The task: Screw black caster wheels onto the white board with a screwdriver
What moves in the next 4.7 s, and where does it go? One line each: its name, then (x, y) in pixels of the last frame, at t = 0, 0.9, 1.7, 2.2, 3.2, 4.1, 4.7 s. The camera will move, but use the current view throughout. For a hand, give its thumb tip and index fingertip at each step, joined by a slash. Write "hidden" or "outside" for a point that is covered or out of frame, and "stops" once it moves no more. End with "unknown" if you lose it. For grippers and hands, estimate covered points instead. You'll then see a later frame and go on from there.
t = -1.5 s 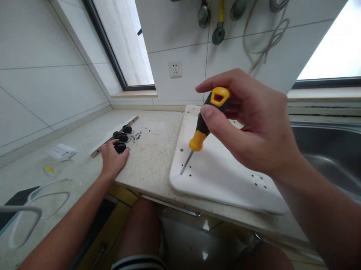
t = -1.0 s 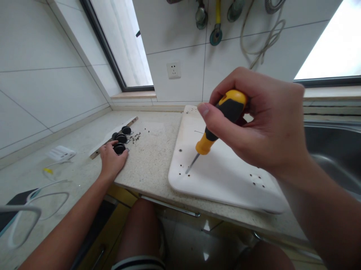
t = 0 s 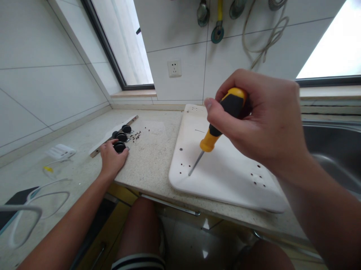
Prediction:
yellow and black screwdriver: (214, 133) (214, 135) (278, 130) (257, 141) (254, 139) (208, 202) (242, 190)
white board with screw holes: (221, 159) (221, 159) (221, 159) (221, 161) (210, 149) (179, 153) (159, 139)
left hand: (126, 148)/(118, 141) (126, 147)/(118, 141) (120, 143)/(113, 141) (169, 141)/(176, 143) (182, 120)/(184, 122) (181, 122)/(181, 122) (173, 116)/(175, 115)
right hand: (206, 104)/(222, 108) (202, 106)/(222, 114) (301, 128)/(287, 133) (275, 135)/(269, 138) (277, 129)/(268, 132) (210, 201)/(195, 183) (216, 181)/(228, 172)

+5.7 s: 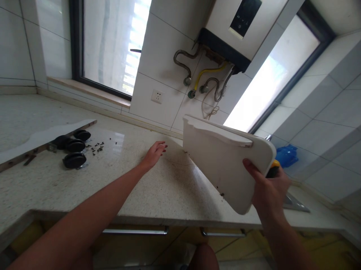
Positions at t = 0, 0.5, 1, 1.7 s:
yellow and black screwdriver: (274, 170) (279, 181) (249, 209) (220, 208)
white board with screw holes: (223, 161) (230, 167) (220, 170) (200, 165)
left hand: (166, 144)/(166, 143) (169, 148)/(168, 146) (176, 159)/(175, 158) (178, 158)/(178, 160)
right hand: (243, 159)/(253, 158) (257, 163)/(262, 164) (254, 176)/(253, 178) (224, 178)/(221, 181)

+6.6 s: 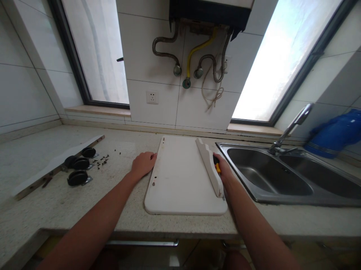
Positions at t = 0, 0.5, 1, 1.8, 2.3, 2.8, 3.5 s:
yellow and black screwdriver: (218, 167) (218, 168) (228, 194) outside outside outside (160, 207)
white board with screw holes: (183, 174) (185, 175) (185, 175) (185, 172) (179, 195) (178, 189) (158, 129)
left hand: (158, 160)/(153, 157) (117, 143)/(122, 141) (128, 198)/(131, 188) (188, 223)/(183, 191) (177, 239)/(183, 219) (167, 233)/(197, 211) (166, 134)/(161, 123)

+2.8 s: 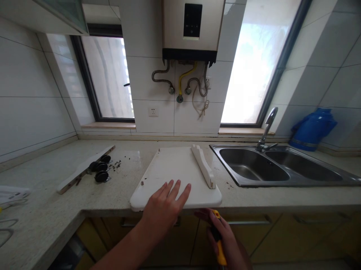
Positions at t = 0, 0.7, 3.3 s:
yellow and black screwdriver: (219, 246) (164, 192) (211, 172)
white board with screw holes: (176, 175) (160, 135) (169, 165)
left hand: (169, 201)/(189, 186) (165, 136)/(161, 130) (80, 166)/(73, 173)
right hand: (209, 213)/(204, 213) (164, 166)/(158, 170) (209, 153)/(205, 155)

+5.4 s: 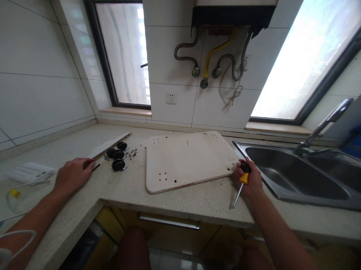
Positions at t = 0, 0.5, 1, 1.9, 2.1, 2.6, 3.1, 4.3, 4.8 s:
long dark screw: (96, 167) (104, 159) (176, 179) stops
left hand: (96, 162)/(94, 164) (107, 160)/(109, 160) (177, 175)/(178, 173) (157, 169)/(157, 170) (128, 143)/(129, 148) (127, 141)/(124, 138) unknown

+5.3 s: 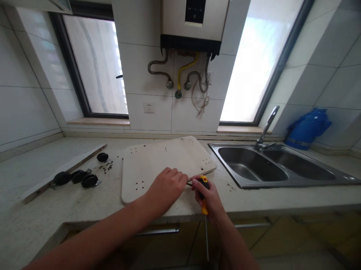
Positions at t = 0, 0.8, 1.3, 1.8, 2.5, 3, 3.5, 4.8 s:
yellow and black screwdriver: (205, 210) (207, 161) (215, 168) (230, 173) (236, 182) (241, 175) (237, 176) (239, 192)
white board with screw holes: (166, 164) (166, 164) (165, 166) (166, 166) (167, 164) (169, 157) (170, 160) (170, 167)
long dark screw: (189, 182) (204, 172) (203, 170) hidden hidden hidden hidden hidden
left hand: (180, 181)/(181, 184) (131, 186)/(127, 178) (124, 187)/(118, 183) (128, 188)/(121, 181) (131, 196)/(125, 178) (122, 176)/(115, 164) (120, 184)/(147, 174) (119, 195)/(145, 188)
right hand: (195, 177)/(193, 179) (200, 164)/(204, 161) (200, 165)/(203, 164) (210, 161)/(214, 161) (218, 166)/(218, 168) (224, 152)/(223, 155) (224, 151)/(222, 153) (226, 166)/(223, 170)

